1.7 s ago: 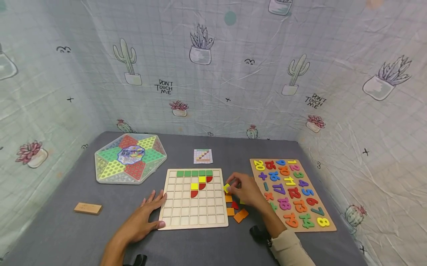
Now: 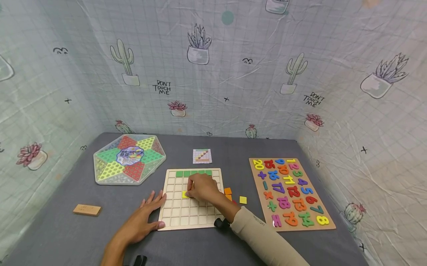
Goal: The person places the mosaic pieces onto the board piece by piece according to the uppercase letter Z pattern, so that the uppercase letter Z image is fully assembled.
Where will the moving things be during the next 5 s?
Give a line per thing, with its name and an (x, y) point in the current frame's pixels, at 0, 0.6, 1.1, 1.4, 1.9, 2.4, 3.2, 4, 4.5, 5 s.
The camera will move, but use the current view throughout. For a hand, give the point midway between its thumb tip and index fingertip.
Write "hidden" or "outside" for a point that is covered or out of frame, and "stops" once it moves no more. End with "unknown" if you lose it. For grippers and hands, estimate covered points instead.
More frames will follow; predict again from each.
red quarter-circle tile: (234, 205) (234, 205) (234, 205) (234, 205) (234, 205) (234, 205) (219, 202) (202, 203) (196, 204) (191, 207)
right hand: (186, 194) (188, 194) (204, 192) (215, 192) (229, 197) (232, 205) (218, 203) (201, 205) (194, 204) (190, 204)

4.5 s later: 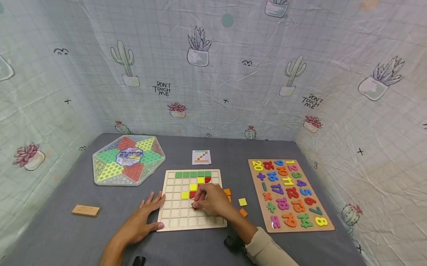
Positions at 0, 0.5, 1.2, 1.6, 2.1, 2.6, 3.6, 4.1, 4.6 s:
red quarter-circle tile: (195, 205) (190, 208) (190, 207) (187, 205) stops
yellow square tile: (243, 202) (243, 202) (243, 202) (243, 202) (243, 202) (243, 202) (243, 202) (241, 201) (227, 197)
right hand: (193, 205) (189, 205) (189, 204) (185, 202) (182, 203) (197, 201) (241, 199) (239, 201) (224, 195)

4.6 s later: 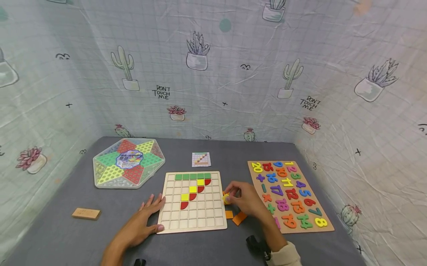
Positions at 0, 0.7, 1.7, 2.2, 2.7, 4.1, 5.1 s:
yellow square tile: (227, 199) (195, 200) (176, 207) stops
orange square tile: (225, 193) (225, 193) (225, 193) (225, 193) hidden (228, 196) (191, 212)
right hand: (224, 197) (194, 202) (176, 205) (176, 206) (202, 199) (225, 195) (189, 212)

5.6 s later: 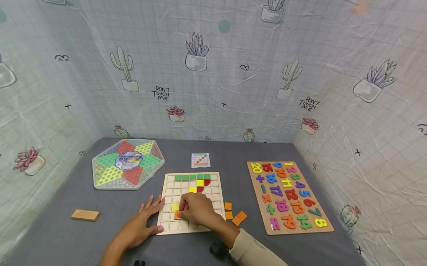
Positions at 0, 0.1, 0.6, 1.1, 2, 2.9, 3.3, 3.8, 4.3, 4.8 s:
orange square tile: (228, 206) (228, 206) (228, 206) (228, 206) (228, 206) (223, 203) (205, 207) (187, 213) (183, 215) (184, 215)
right hand: (178, 215) (177, 215) (174, 216) (186, 214) (225, 205) (220, 200) (204, 206) (187, 214) (183, 216) (196, 210)

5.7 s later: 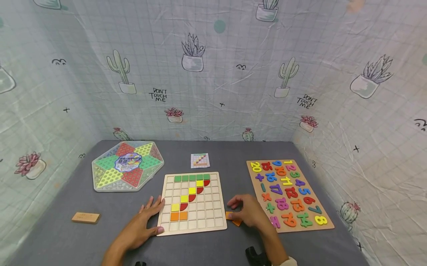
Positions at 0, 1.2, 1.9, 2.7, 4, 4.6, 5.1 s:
orange square tile: (229, 215) (210, 212) (193, 214) stops
orange square tile: (237, 222) hidden hidden hidden (237, 220) (233, 219) (216, 213)
right hand: (226, 212) (210, 211) (193, 214) (199, 211) (234, 224) (229, 218) (213, 213)

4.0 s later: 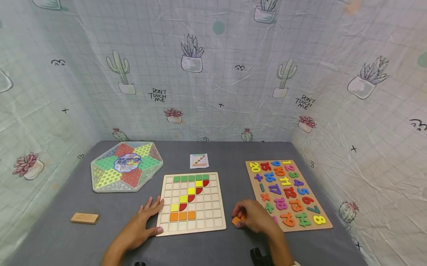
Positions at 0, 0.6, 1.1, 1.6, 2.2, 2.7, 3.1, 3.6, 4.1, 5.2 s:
orange square tile: (236, 220) (232, 219) (215, 213) (204, 212) (200, 215) stops
orange square tile: (243, 216) (243, 216) (243, 216) (243, 216) (243, 216) hidden hidden hidden (245, 216) (212, 212)
right hand: (233, 224) (228, 218) (213, 213) (202, 213) (199, 216) (205, 212) (219, 209) (236, 213) (243, 218) (210, 210)

